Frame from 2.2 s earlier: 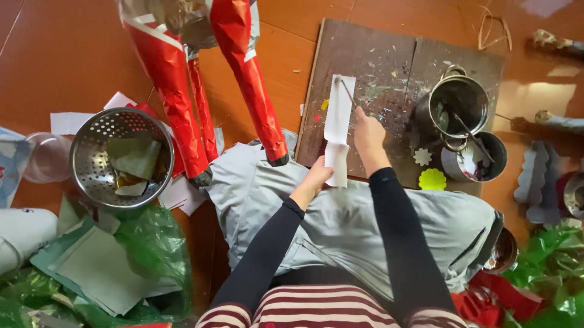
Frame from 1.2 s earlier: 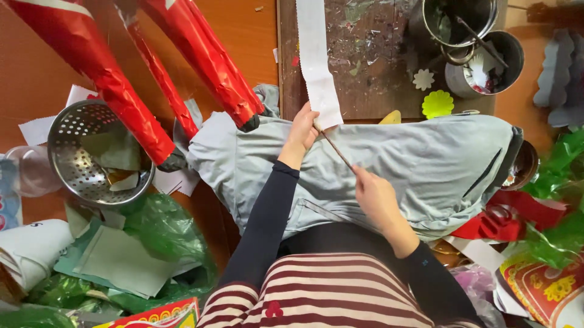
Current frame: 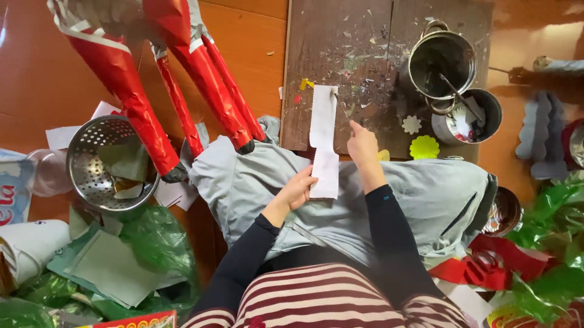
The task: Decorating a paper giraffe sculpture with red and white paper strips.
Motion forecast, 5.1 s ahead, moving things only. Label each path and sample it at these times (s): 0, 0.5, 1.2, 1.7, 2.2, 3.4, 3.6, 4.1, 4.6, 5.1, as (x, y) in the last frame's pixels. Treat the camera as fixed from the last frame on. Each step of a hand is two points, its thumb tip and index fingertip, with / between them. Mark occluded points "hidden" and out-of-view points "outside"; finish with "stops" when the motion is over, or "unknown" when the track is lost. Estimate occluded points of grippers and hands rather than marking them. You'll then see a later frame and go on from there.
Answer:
red and white paper strip: (324, 142) (328, 149) (325, 145) (334, 113) (379, 135) (260, 95) (244, 94) (204, 76) (202, 89) (202, 83)
thin glue stick brush: (343, 108) (343, 124) (463, 143) stops
bamboo and red paper giraffe sculpture: (155, 59) (155, 59) (155, 59) (155, 59) (127, 69) (200, 52) (197, 54) (184, 53) (185, 57) (175, 62)
left hand: (318, 178)/(326, 167) (320, 182)/(327, 170) (321, 164)/(328, 146) (334, 130)/(331, 120) (188, 135)/(218, 118) (198, 95)/(222, 72) (197, 101)/(218, 81) (218, 102)/(230, 87) (190, 105)/(195, 81) (217, 94)/(202, 71)
right hand: (351, 133)/(347, 120) (354, 134)/(351, 124) (437, 114)/(409, 107) (347, 147)/(347, 141) (408, 139)/(409, 143) (277, 107)/(272, 103) (247, 96)/(241, 89) (199, 99)/(193, 96) (206, 130)/(202, 108) (250, 93)/(234, 82)

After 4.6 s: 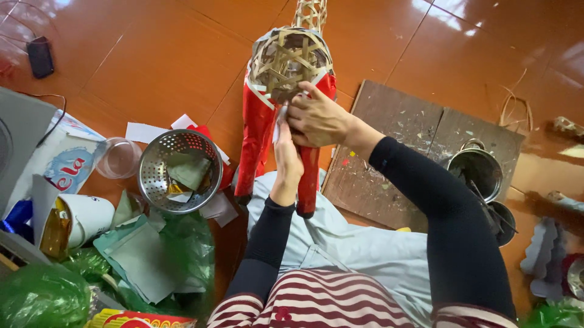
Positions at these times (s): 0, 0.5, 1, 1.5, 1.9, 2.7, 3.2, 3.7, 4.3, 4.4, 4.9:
red and white paper strip: (297, 109) (300, 104) (310, 88) (308, 83) (306, 84) (306, 83) (310, 81) (318, 89) (315, 95) (317, 95) hidden
bamboo and red paper giraffe sculpture: (287, 87) (280, 87) (281, 87) (279, 85) (278, 86) (279, 88) (282, 83) (288, 87) (285, 100) (288, 101) (260, 142)
left hand: (281, 118)/(288, 104) (307, 115)/(299, 98) (320, 123)/(309, 83) (325, 126)/(310, 85) (323, 126)/(311, 85) (305, 119)/(282, 95) (293, 91)/(297, 89) (248, 162)/(229, 144) (256, 184)/(249, 167) (248, 187)/(240, 166) (301, 254)/(305, 260)
right hand: (292, 137)/(294, 121) (334, 120)/(324, 110) (327, 94)/(324, 84) (325, 88)/(325, 92) (325, 68)/(319, 70) (300, 91)/(325, 54) (304, 88)/(323, 53) (319, 140)/(319, 121) (300, 202)/(319, 164) (302, 206)/(327, 167) (399, 247)/(402, 236)

